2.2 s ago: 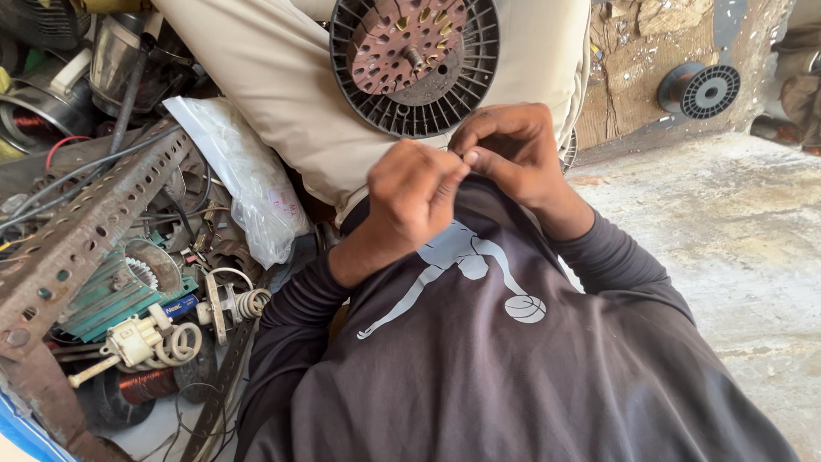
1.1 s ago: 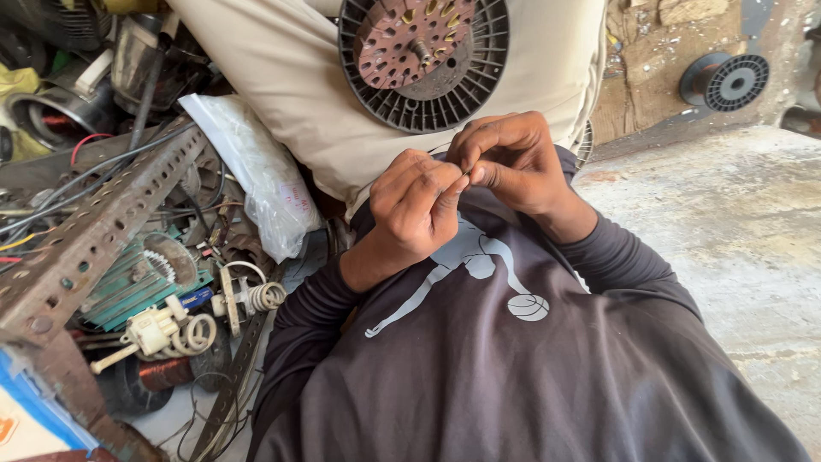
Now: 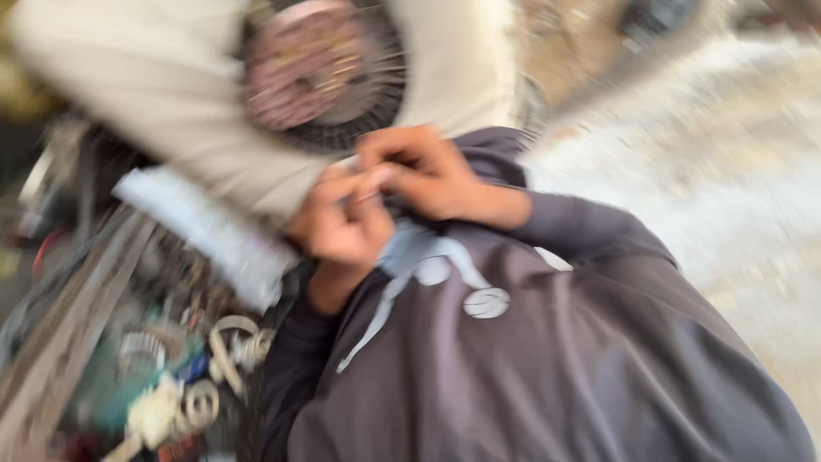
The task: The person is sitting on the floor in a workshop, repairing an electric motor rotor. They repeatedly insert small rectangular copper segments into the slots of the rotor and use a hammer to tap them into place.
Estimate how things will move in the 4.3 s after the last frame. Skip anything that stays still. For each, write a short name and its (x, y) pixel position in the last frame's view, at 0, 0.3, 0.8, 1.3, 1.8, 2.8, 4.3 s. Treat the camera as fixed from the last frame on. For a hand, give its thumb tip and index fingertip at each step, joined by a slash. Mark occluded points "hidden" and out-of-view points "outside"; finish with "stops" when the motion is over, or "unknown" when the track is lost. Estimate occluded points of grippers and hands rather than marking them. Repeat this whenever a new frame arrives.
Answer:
slotted reddish motor rotor with shaft: (305, 64) (305, 64) (305, 64) (305, 64) (305, 64) (305, 64) (343, 64)
small yellowish slot insert: (359, 176) (354, 174) (361, 171) (359, 147) (348, 158) (340, 154) hidden
left hand: (369, 174)/(360, 178) (356, 174)/(345, 183) (359, 176)/(346, 188) (350, 155)/(346, 152) (344, 158)/(338, 157) (342, 162)/(331, 168) (279, 108)/(273, 93)
right hand: (367, 175)/(368, 176) (372, 176)/(370, 183) (377, 178)/(377, 177) (368, 154)/(371, 143) (367, 158)/(357, 136) (354, 157)/(350, 160) (321, 84)/(334, 70)

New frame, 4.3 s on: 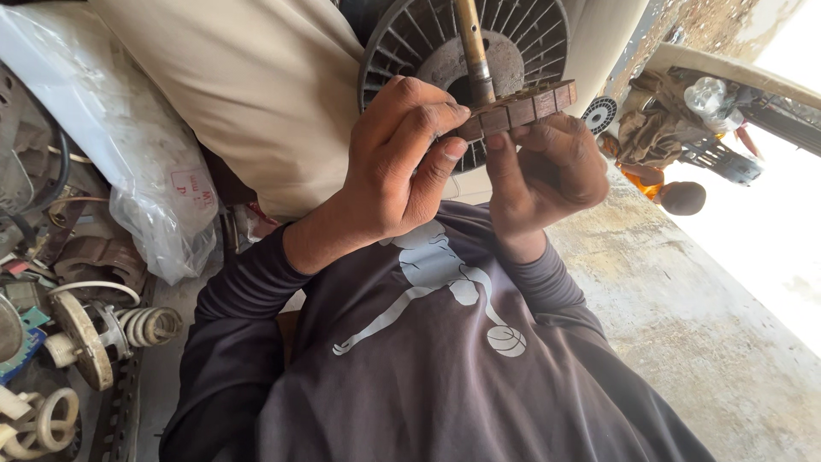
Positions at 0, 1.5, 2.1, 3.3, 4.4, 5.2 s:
slotted reddish motor rotor with shaft: (507, 113) (494, 151) (494, 150) (484, 156) (482, 157) (490, 155)
left hand: (465, 138)/(461, 113) (465, 179)/(473, 169) (464, 180)/(467, 169) (472, 181)/(449, 127) (474, 179)/(434, 146) (472, 182)/(449, 127)
right hand: (497, 129)/(523, 128) (492, 180)/(550, 147) (489, 180)/(540, 155) (503, 154)/(536, 127) (509, 155)/(535, 141) (503, 168)/(550, 126)

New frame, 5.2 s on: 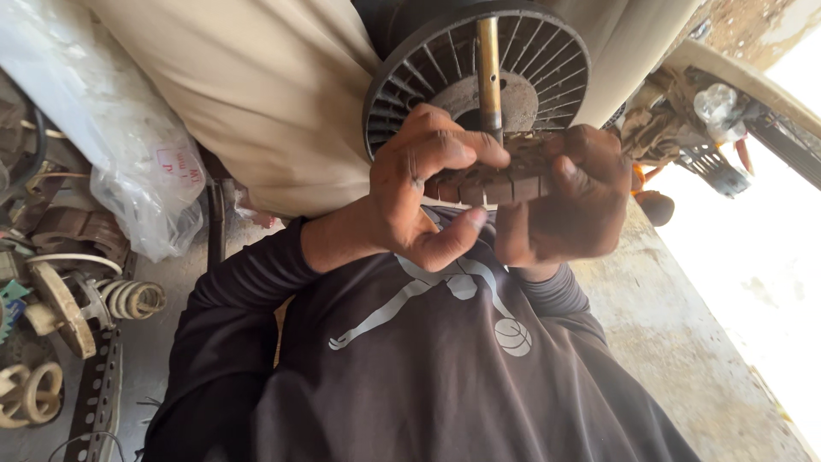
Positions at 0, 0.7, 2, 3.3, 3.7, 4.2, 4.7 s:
slotted reddish motor rotor with shaft: (498, 173) (517, 191) (464, 137) (447, 47) stops
left hand: (479, 202)/(463, 150) (485, 215)/(462, 179) (499, 231)/(474, 189) (526, 275)/(518, 268) (530, 282)/(532, 278) (527, 276)/(518, 270) (540, 285)/(528, 281)
right hand: (511, 190)/(567, 155) (541, 234)/(568, 180) unknown

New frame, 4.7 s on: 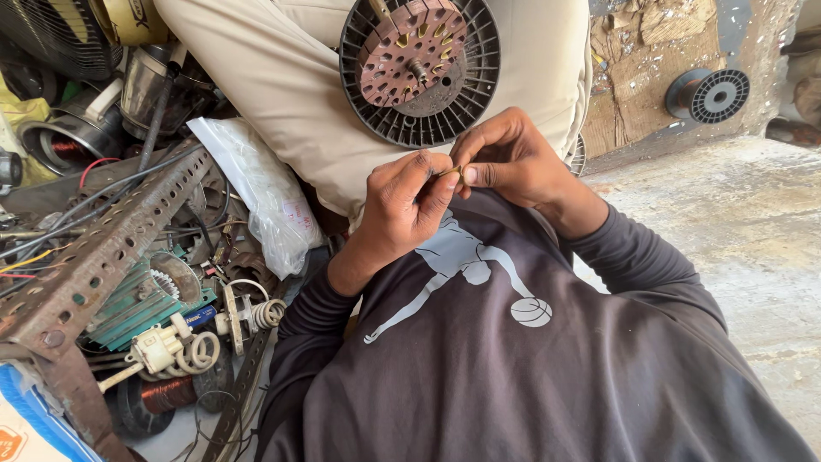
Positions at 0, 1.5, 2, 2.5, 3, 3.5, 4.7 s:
small yellowish slot insert: (458, 171) (446, 155) (438, 149) (438, 155) (447, 171) (449, 177) (439, 166)
left hand: (458, 168)/(449, 170) (434, 141)/(433, 145) (436, 158)/(434, 153) (434, 151)/(431, 154) (443, 166)/(438, 162) (448, 169)/(441, 167) (435, 159)/(429, 167)
right hand: (465, 176)/(460, 171) (454, 161)/(458, 154) (447, 148)/(448, 143) (457, 148)/(448, 145) (455, 169)/(453, 167) (458, 175)/(455, 170) (451, 163)/(446, 164)

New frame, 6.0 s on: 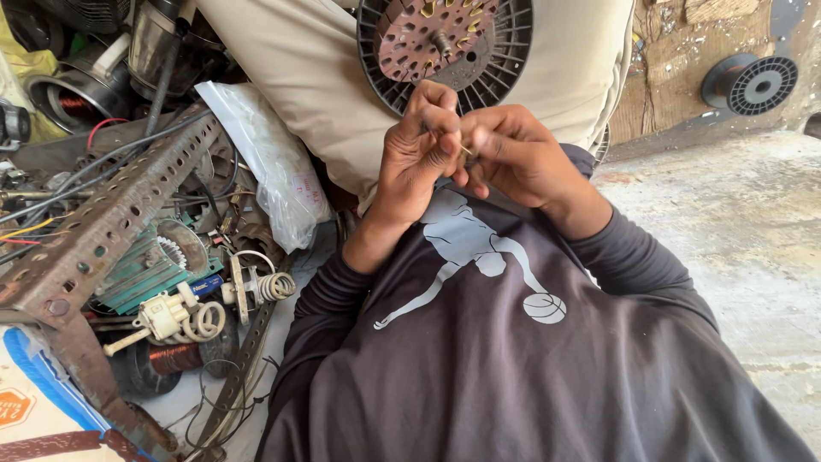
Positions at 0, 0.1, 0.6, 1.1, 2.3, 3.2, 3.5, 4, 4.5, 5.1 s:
slotted reddish motor rotor with shaft: (436, 32) (436, 32) (436, 32) (436, 32) (436, 32) (456, 66) (452, 68) (432, 66) (434, 84) (443, 93)
small yellowish slot insert: (464, 150) (462, 151) (448, 150) (435, 147) hidden hidden hidden hidden hidden hidden
left hand: (455, 141)/(458, 139) (461, 155)/(462, 145) (442, 151)/(434, 149) (433, 149)/(421, 141) (409, 134)/(400, 137) (393, 90)/(377, 63) (395, 91)/(381, 58) (412, 82)/(372, 44) (410, 99)/(382, 87) (413, 114)/(377, 83)
right hand: (476, 137)/(455, 148) (468, 149)/(454, 153) (460, 149)/(466, 143) (451, 137)/(456, 141) (409, 146)/(404, 124) (443, 80)/(456, 79) (434, 78)/(446, 72) (436, 72)/(447, 61) (414, 104)/(434, 37) (436, 134)/(467, 71)

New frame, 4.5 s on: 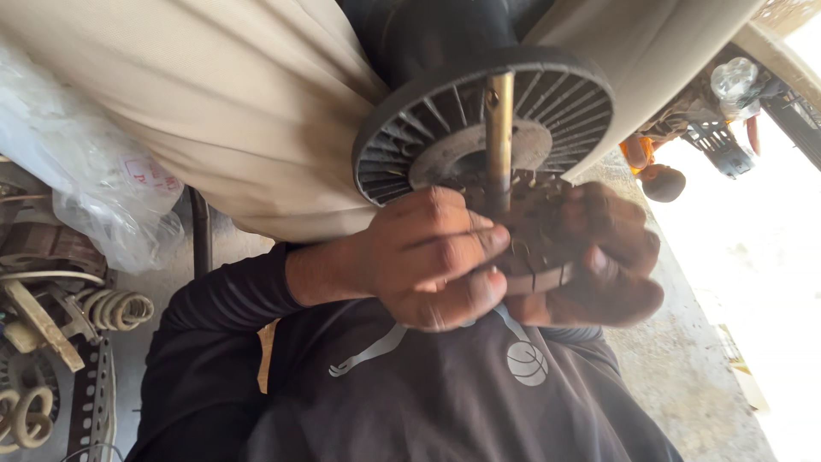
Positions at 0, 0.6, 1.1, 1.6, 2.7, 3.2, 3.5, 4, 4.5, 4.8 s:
small yellowish slot insert: hidden hidden hidden hidden hidden hidden hidden (554, 291) (506, 315) (508, 319)
left hand: (495, 261)/(498, 278) (497, 284)/(494, 273) (489, 264)/(492, 235) (524, 258)/(513, 261) (492, 261)/(472, 240) (497, 264)/(473, 228) (491, 294)/(463, 263) (502, 333)/(493, 314) (515, 342)/(503, 336) (520, 341)/(505, 335)
right hand: (499, 270)/(597, 253) (521, 316)/(592, 274) (525, 263)/(601, 241) (541, 259)/(589, 221) unknown

